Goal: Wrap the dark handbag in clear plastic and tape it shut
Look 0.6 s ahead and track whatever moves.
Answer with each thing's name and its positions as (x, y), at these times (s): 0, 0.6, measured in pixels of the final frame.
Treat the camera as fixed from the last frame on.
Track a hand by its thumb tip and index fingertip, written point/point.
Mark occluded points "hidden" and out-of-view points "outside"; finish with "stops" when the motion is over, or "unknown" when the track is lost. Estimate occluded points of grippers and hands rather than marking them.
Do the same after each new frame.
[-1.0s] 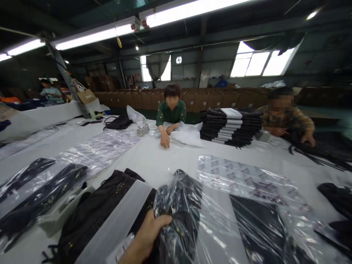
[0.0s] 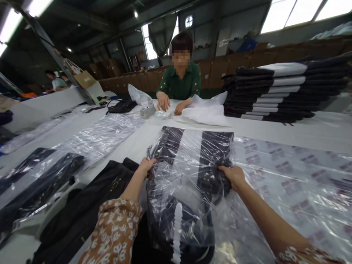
dark handbag in clear plastic bag: (189, 167) (187, 178)
left hand: (155, 156)/(153, 157) outside/(174, 241)

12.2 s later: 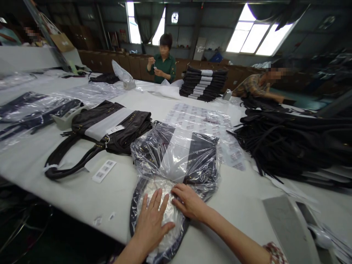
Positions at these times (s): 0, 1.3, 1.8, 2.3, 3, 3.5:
strip of clear tape: hidden outside outside outside (157, 181) (151, 182)
left hand: (170, 219)/(168, 194) (162, 225)/(163, 205) (170, 223)/(165, 199) (174, 221)/(166, 194) (173, 219)/(165, 191) (175, 218)/(165, 194)
right hand: (172, 200)/(170, 195) outside outside (264, 263)/(260, 257) (160, 184)/(161, 186) (154, 184)/(155, 184)

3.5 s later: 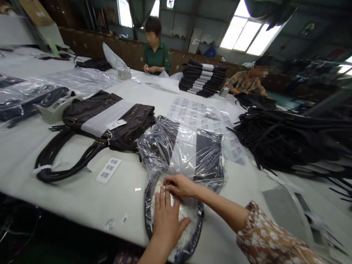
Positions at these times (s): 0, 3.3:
left hand: (191, 221)/(178, 196) outside/(182, 231)

